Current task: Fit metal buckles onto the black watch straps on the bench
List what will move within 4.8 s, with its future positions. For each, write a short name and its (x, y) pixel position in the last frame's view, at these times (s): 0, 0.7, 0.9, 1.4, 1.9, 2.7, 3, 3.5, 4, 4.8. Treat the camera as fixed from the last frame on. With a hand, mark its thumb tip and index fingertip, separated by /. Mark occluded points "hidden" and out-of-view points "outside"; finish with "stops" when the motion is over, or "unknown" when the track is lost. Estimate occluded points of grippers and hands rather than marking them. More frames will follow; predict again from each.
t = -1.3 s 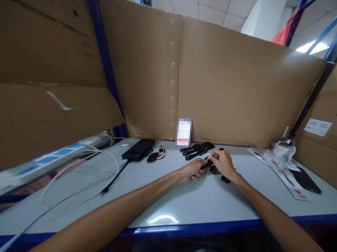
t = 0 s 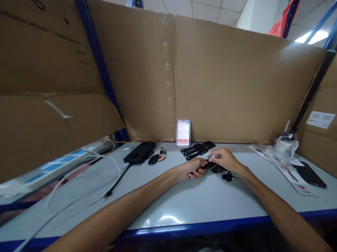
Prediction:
black watch strap: (210, 166) (209, 166) (209, 166) (209, 166) (210, 166) (212, 167) (212, 167) (215, 170) stops
small metal buckle: (212, 157) (211, 160) (211, 160) (210, 160) (210, 161) (211, 162) (211, 162) (214, 165) stops
left hand: (208, 164)/(206, 165) (208, 165)/(206, 165) (208, 165)/(207, 165) (209, 166)/(208, 166) (209, 166)/(207, 166) (209, 167)/(206, 166) (211, 166)/(208, 167) (215, 170)/(207, 172) (215, 171)/(206, 173) (216, 173)/(208, 176)
right hand: (209, 160)/(208, 159) (209, 157)/(213, 163) (208, 158)/(213, 165) (209, 157)/(213, 165) (209, 158)/(213, 166) (212, 155)/(217, 163) (212, 155)/(216, 162) (218, 166)/(221, 170) (220, 168)/(221, 170) (215, 159)/(222, 166)

